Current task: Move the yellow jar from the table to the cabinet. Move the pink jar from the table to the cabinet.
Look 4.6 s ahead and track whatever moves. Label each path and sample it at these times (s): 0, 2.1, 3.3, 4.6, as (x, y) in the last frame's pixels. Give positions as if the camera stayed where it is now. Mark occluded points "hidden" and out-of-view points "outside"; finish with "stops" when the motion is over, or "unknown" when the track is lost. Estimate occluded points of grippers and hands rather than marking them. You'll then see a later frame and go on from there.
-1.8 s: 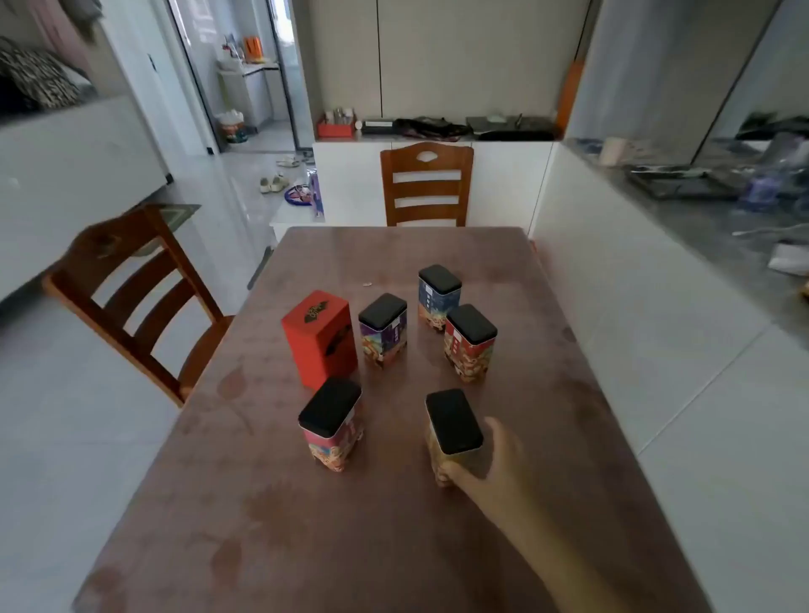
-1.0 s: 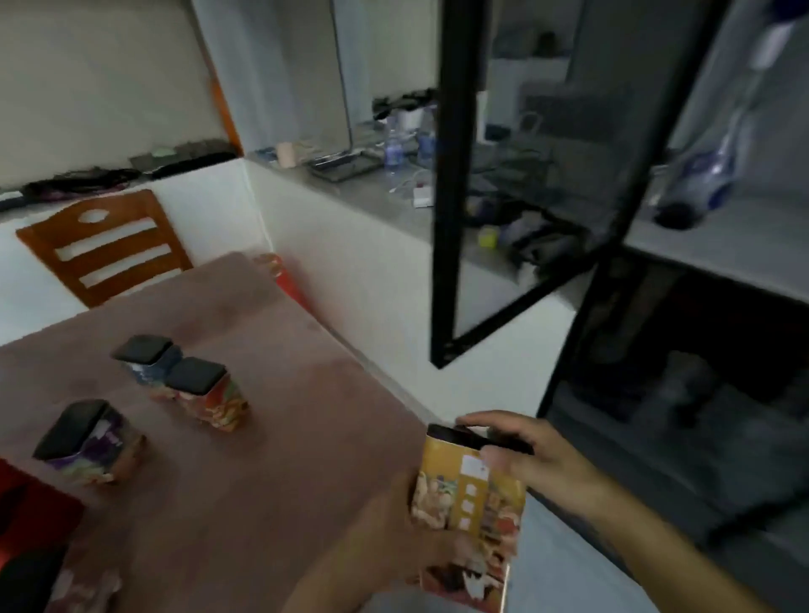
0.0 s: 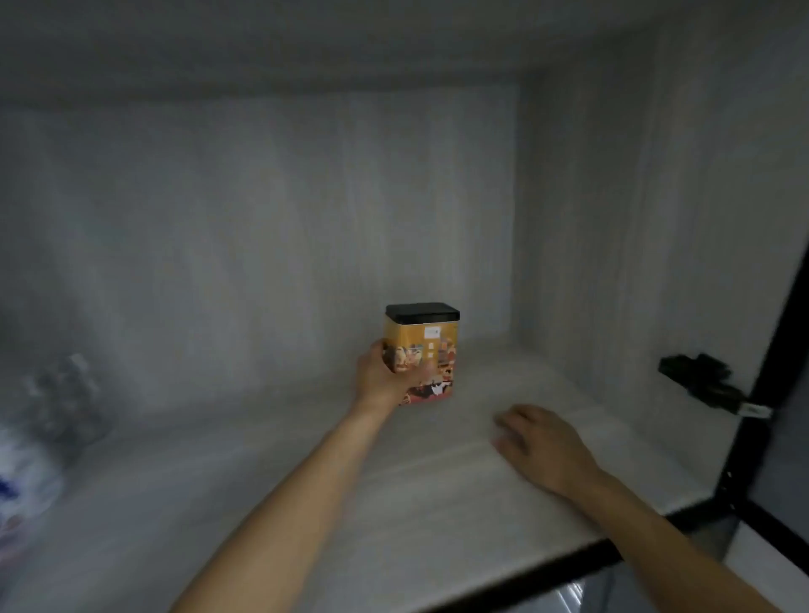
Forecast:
yellow tea jar with black lid: (422, 353) hidden hidden (497, 313)

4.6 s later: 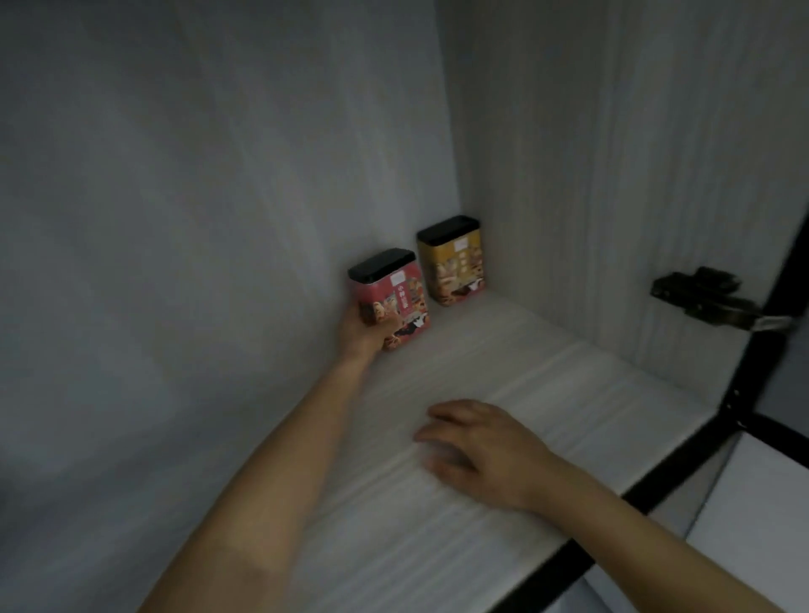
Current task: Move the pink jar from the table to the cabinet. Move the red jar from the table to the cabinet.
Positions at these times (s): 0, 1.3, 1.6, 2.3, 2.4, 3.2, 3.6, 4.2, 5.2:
pink tea jar with black lid: (391, 298) hidden hidden hidden hidden hidden (407, 283) stops
red tea jar with black lid: hidden hidden hidden hidden hidden hidden hidden (345, 386) (355, 305)

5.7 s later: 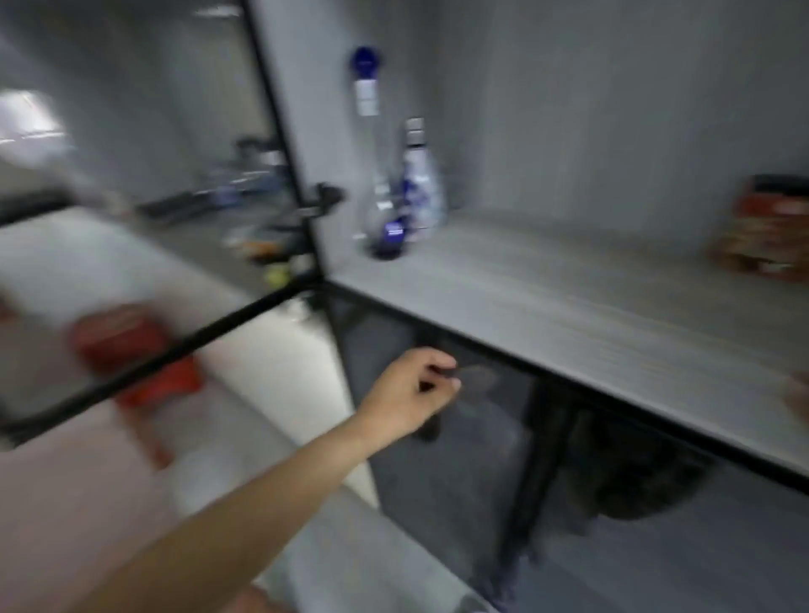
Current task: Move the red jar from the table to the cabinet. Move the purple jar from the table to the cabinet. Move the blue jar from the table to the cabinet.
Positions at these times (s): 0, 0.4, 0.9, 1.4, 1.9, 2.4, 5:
purple tea jar with black lid: outside outside outside outside outside (356, 488) hidden

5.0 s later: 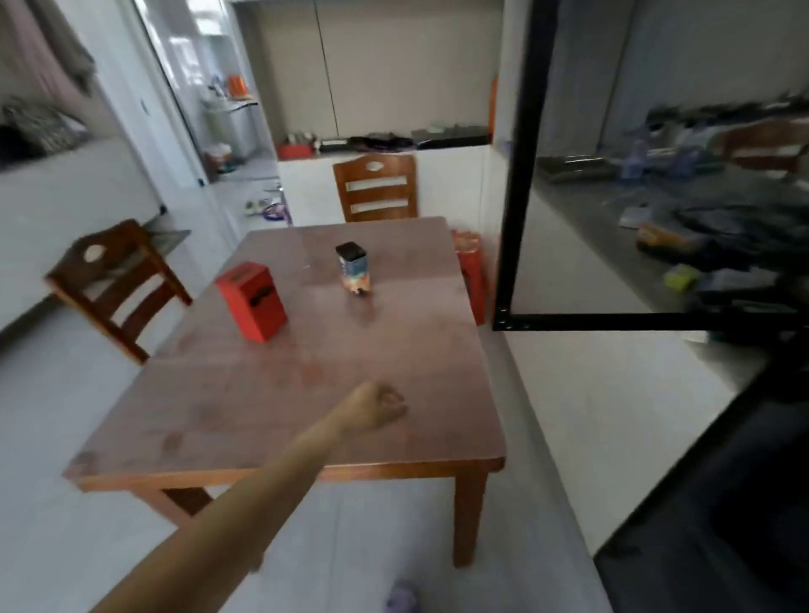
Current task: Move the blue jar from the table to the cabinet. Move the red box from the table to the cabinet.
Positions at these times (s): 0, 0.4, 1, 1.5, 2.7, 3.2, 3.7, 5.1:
blue tea jar with black lid: (354, 268) (354, 268) (354, 268) (346, 273) outside outside outside hidden

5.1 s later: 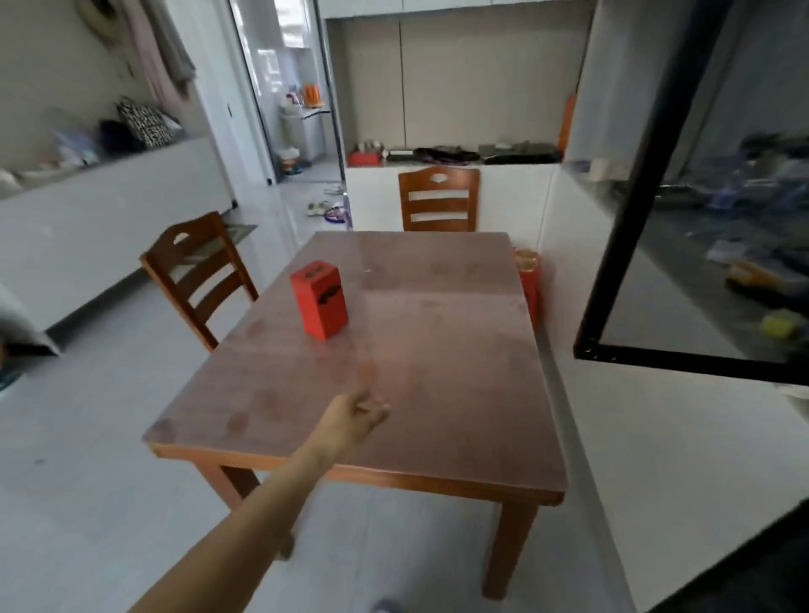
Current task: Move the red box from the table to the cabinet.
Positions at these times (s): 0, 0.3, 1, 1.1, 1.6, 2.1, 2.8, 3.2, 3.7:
tall red box with black fan emblem: (320, 300) (320, 300) (351, 296) (376, 302) (528, 440) outside outside hidden hidden

